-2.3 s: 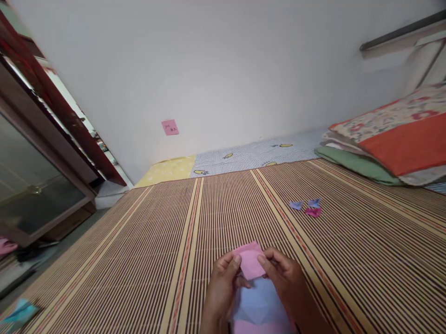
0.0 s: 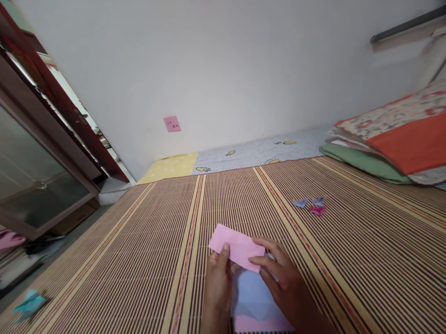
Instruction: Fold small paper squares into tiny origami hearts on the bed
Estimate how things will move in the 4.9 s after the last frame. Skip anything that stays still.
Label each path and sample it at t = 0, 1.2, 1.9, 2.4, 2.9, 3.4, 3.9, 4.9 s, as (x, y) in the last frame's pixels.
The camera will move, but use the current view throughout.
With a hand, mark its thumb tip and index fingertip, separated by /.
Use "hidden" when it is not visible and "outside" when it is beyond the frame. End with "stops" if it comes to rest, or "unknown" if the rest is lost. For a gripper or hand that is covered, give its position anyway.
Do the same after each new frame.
pink paper square: (238, 248) (247, 245) (252, 245) (252, 244) (245, 246) (248, 239) (247, 238) (237, 243)
left hand: (231, 241)/(236, 240) (245, 248)/(246, 261) (245, 250)/(244, 245) (225, 239)/(221, 230) (237, 243)/(243, 243) (248, 249)/(251, 246) (250, 246)/(248, 243) (249, 244)/(246, 246)
right hand: (264, 263)/(250, 261) (268, 248)/(269, 240) (271, 254)/(277, 231) (278, 270)/(264, 265) (271, 264)/(259, 254) (266, 255)/(265, 265) (266, 254)/(268, 264) (264, 254)/(268, 260)

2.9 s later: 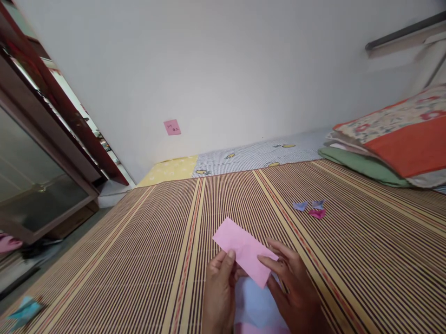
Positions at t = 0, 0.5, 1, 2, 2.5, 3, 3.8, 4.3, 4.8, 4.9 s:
pink paper square: (245, 251) (248, 244) (248, 243) (237, 249) (238, 249) (240, 250) (232, 249) (237, 246) stops
left hand: (237, 248)/(243, 248) (248, 254)/(251, 251) (250, 251)/(248, 248) (249, 250)/(246, 252) (250, 250)/(247, 254) (252, 251)/(255, 258) (244, 250)/(245, 263) (246, 250)/(245, 253) (240, 250)/(234, 254) (241, 250)/(236, 252)
right hand: (272, 269)/(259, 259) (266, 261)/(266, 270) (266, 260)/(268, 270) (264, 259)/(268, 266) (268, 257)/(273, 265) (262, 258)/(264, 274) (266, 260)/(268, 278) (260, 261)/(261, 277) (265, 257)/(262, 268) (265, 257)/(260, 263)

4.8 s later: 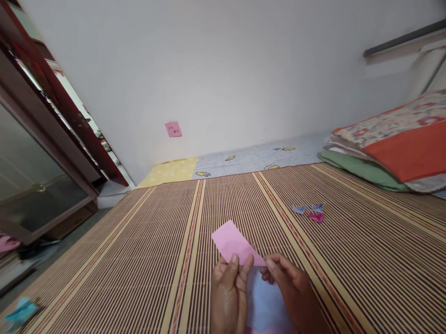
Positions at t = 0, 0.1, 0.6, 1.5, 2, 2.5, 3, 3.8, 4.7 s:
pink paper square: (236, 245) (236, 245) (247, 243) (256, 262) (255, 252) (259, 258) (262, 262) (263, 263) (264, 269)
left hand: (240, 253)/(235, 256) (241, 253)/(237, 255) (249, 255)/(243, 258) (250, 255)/(246, 246) (253, 255)/(252, 264) (265, 263)/(267, 269) (268, 268)/(270, 273) (269, 268)/(271, 276) (258, 262)/(254, 275)
right hand: (265, 259)/(262, 271) (265, 259)/(260, 266) (264, 260)/(263, 271) (280, 274)/(259, 272) (269, 265)/(269, 271) (269, 263)/(276, 276) (273, 258)/(276, 260) (294, 247)/(287, 256) (260, 265)/(258, 270)

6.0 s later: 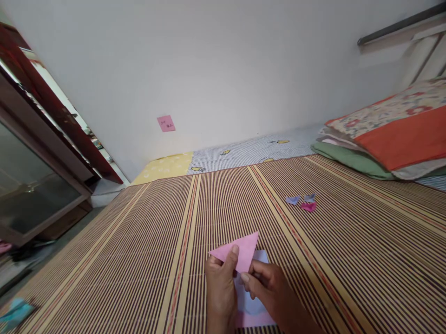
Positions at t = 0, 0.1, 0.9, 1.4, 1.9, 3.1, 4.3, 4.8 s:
pink paper square: (240, 251) (242, 251) (242, 250) (246, 254) (254, 258) (251, 257) (254, 261) (248, 268)
left hand: (238, 246)/(238, 258) (239, 246)/(239, 260) (242, 250)/(238, 266) (247, 249)/(242, 264) (252, 251)/(249, 265) (251, 249)/(246, 266) (251, 251)/(247, 265) (255, 261)/(252, 280)
right hand: (241, 275)/(248, 291) (241, 273)/(246, 292) (250, 260)/(250, 274) (256, 257)/(257, 272) (261, 250)/(259, 247) (247, 261)/(250, 274) (269, 247)/(272, 267) (256, 262)/(254, 266)

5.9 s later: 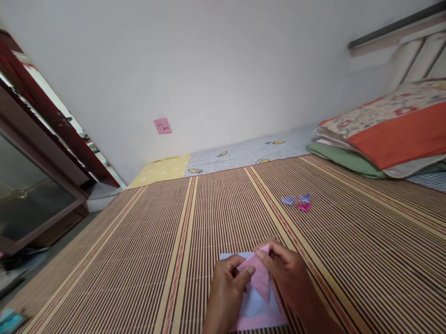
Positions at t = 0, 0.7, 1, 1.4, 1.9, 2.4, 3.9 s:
pink paper square: (258, 273) (241, 262) (242, 264) (244, 265) (250, 262) (251, 257) (260, 268)
left hand: (256, 266)/(254, 281) (237, 252)/(242, 255) (238, 254)/(243, 255) (240, 255)/(243, 255) (244, 251)/(249, 254) (259, 259)/(239, 233) (251, 267)/(250, 244)
right hand: (257, 250)/(258, 260) (248, 259)/(244, 258) (246, 266)/(244, 263) (248, 265)/(246, 263) (254, 262)/(252, 269) (258, 254)/(258, 260) (272, 260)/(253, 251)

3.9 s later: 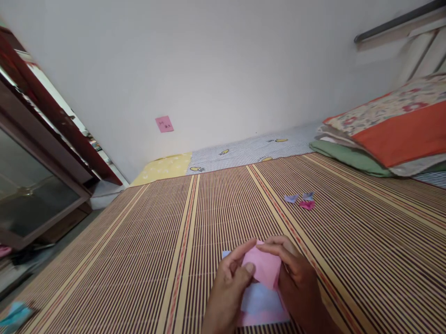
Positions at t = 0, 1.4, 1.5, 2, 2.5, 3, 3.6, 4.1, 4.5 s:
pink paper square: (263, 265) (258, 272) (260, 270) (261, 272) (246, 260) (249, 270) (246, 261) stops
left hand: (254, 264)/(252, 242) (261, 262)/(260, 275) (262, 266)/(259, 277) (253, 256)/(253, 274) (246, 252)/(239, 250) (240, 261)/(247, 260) (233, 259)/(239, 254) (238, 266)/(238, 249) (239, 267)/(238, 248)
right hand: (275, 258)/(256, 248) (260, 252)/(261, 264) (264, 249)/(265, 261) (264, 248)/(264, 258) (258, 249)/(262, 267) (256, 255)/(260, 270) (260, 262)/(250, 256) (260, 261)/(252, 252) (258, 260)/(252, 252)

